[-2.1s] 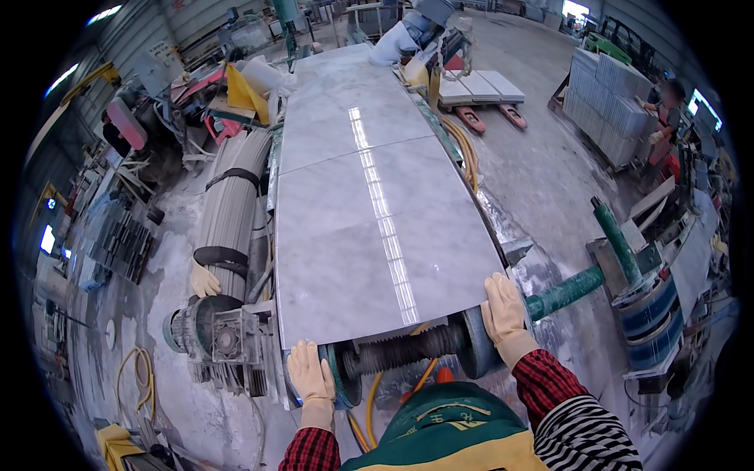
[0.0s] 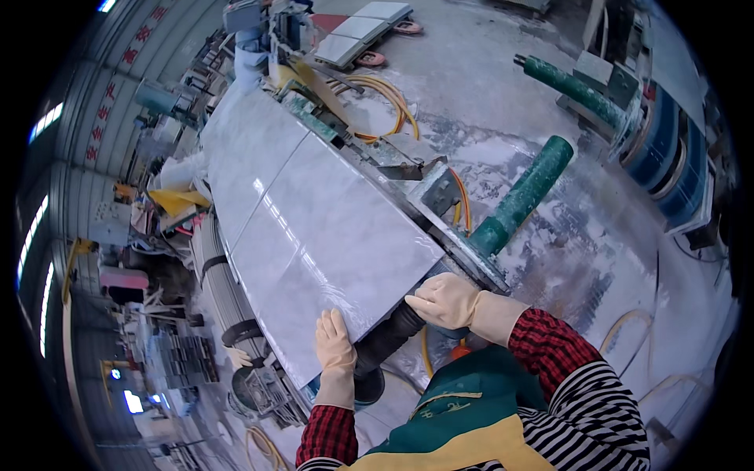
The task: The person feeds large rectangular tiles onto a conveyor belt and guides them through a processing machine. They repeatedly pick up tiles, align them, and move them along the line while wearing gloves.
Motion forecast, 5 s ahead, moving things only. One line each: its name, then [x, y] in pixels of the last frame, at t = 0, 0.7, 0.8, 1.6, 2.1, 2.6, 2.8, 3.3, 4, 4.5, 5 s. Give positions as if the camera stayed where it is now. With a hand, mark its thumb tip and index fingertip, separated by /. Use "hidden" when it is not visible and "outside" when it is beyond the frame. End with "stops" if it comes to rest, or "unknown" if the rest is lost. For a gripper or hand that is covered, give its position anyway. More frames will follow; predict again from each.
polished grey marble tile: [344, 273] [322, 252] [321, 252] [304, 310] [328, 258] [333, 252] [313, 307] [362, 331] [390, 333] [424, 290] [615, 200]
left hand: [341, 336]/[335, 310] [298, 348]/[295, 310] [297, 349]/[295, 310] [317, 334]/[313, 319] [338, 392]/[320, 386] [307, 389]/[301, 369] [281, 382]/[286, 363] [348, 411]/[360, 404] [320, 324]/[319, 328] [316, 311]/[313, 320] [542, 194]/[522, 205]
right hand: [423, 313]/[414, 301] [424, 318]/[417, 306] [424, 318]/[418, 306] [337, 307]/[346, 312] [361, 255]/[369, 264] [365, 255]/[369, 265] [370, 268]/[377, 278] [445, 316]/[445, 317] [441, 351]/[446, 370] [461, 338]/[459, 345] [654, 208]/[645, 211]

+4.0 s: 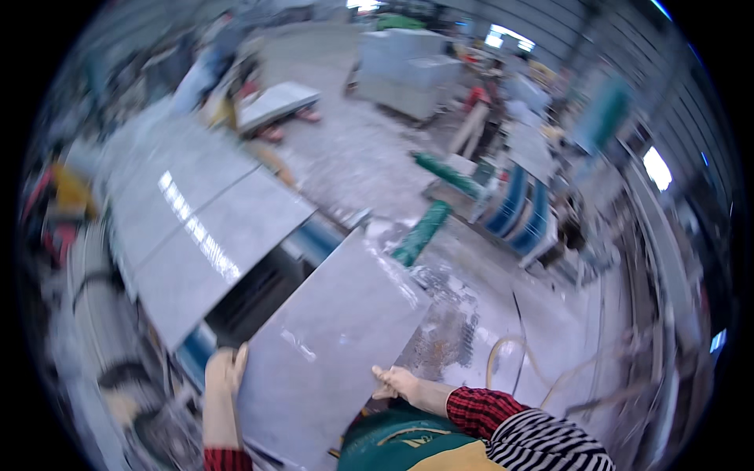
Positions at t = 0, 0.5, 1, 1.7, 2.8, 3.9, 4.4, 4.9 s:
polished grey marble tile: [330, 347] [394, 286] [495, 234] [521, 234] [528, 202] [526, 195] [527, 195] [532, 188]
left hand: [247, 348]/[238, 359] [257, 322]/[245, 337] [437, 235]/[419, 246] [467, 237]/[451, 252] [485, 205]/[476, 213] [485, 205]/[478, 211] [489, 201]/[483, 207] [479, 205]/[470, 209]
right hand: [374, 366]/[380, 388] [401, 336]/[394, 351] [513, 242]/[505, 248] [521, 299]/[510, 305] [536, 247]/[528, 258] [533, 252]/[526, 259] [533, 252]/[528, 259] [539, 243]/[530, 249]

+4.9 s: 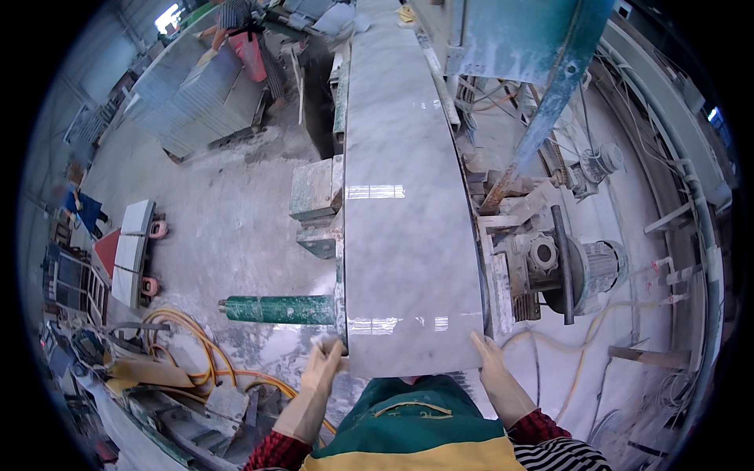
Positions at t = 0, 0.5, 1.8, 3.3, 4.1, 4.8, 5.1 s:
polished grey marble tile: [411, 261] [412, 253] [328, 357] stops
left hand: [339, 342]/[336, 340] [350, 351]/[359, 365] outside outside outside outside outside
right hand: [477, 336]/[467, 336] [452, 353]/[435, 370] [400, 353]/[392, 353] outside outside outside outside

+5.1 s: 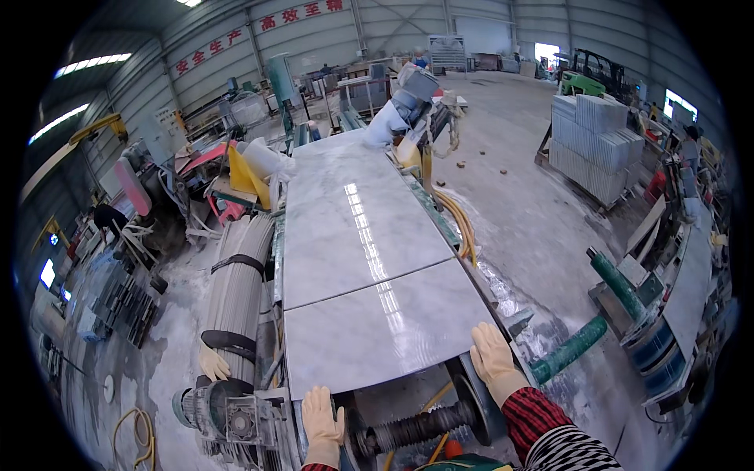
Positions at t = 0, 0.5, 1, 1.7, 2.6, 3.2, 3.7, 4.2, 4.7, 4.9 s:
left hand: [342, 410]/[324, 389] [341, 410]/[325, 393] [357, 419]/[329, 395] [343, 416]/[327, 396] [342, 419]/[328, 400] [342, 420]/[329, 403] [342, 422]/[332, 404] stops
right hand: [474, 349]/[476, 333] [475, 344]/[476, 337] [477, 345]/[476, 332] [477, 347]/[478, 337] [479, 350]/[479, 341] [481, 353]/[480, 342] [482, 355]/[481, 344] stops

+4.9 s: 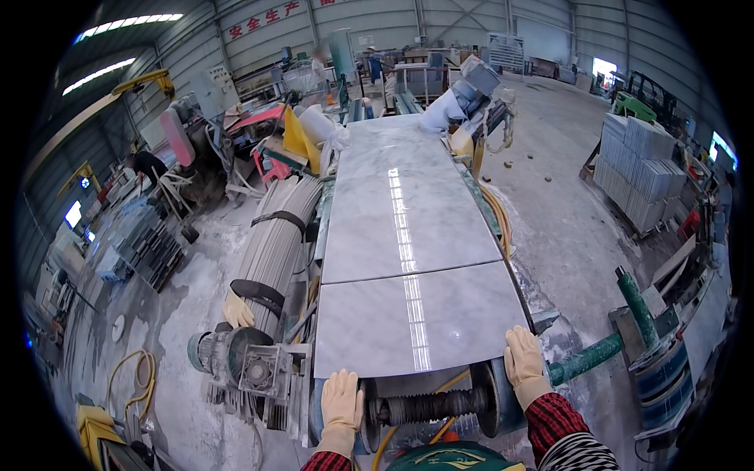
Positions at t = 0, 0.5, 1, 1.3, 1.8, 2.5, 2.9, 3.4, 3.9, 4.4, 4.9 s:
left hand: [361, 394]/[353, 374] [361, 396]/[354, 376] [362, 398]/[354, 379] [361, 399]/[354, 381] [361, 403]/[355, 384] [363, 405]/[354, 386] [363, 406]/[354, 390] [369, 406]/[360, 389] [373, 402]/[362, 385] [377, 401]/[366, 384] [378, 408]/[365, 389]
right hand: [509, 349]/[510, 336] [509, 351]/[511, 338] [509, 354]/[512, 339] [510, 354]/[512, 341] [510, 357]/[512, 342] [511, 361]/[514, 344] [511, 361]/[513, 344] [512, 360]/[513, 340] [512, 357]/[514, 338] [513, 370]/[518, 351] [509, 381]/[516, 361]

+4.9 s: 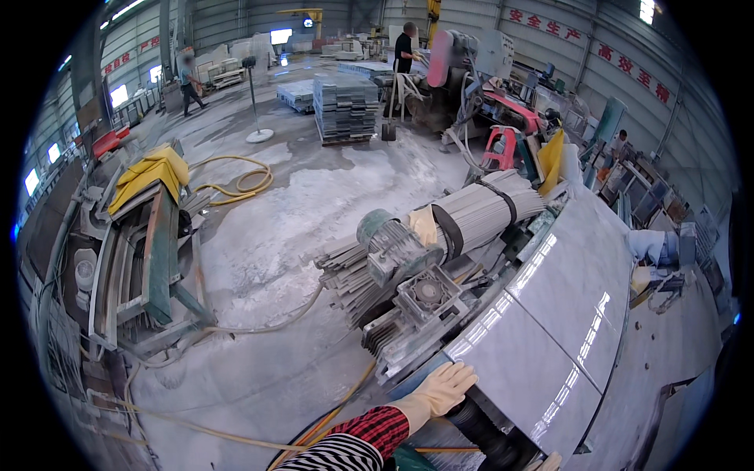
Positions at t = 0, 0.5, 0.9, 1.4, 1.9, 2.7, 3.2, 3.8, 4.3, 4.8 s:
polished grey marble tile: [528, 374] [528, 374] [528, 374] [528, 374] [528, 374] [528, 374] [528, 374] [528, 374] [524, 400] [523, 395]
left hand: [463, 397]/[475, 376] [459, 397]/[475, 380] [452, 397]/[469, 380] [457, 403]/[476, 379] [476, 410]/[511, 394] [480, 401]/[507, 394] [481, 400]/[505, 396] [472, 402]/[501, 396] [464, 408]/[498, 398] [461, 386]/[490, 384]
right hand: [541, 460]/[555, 451] [539, 461]/[551, 453] [550, 456]/[559, 447] [549, 451]/[559, 442] [548, 454]/[558, 445] [547, 454]/[559, 445] [547, 455]/[558, 445] [542, 458]/[553, 450] [542, 461]/[555, 454] outside/[551, 470]

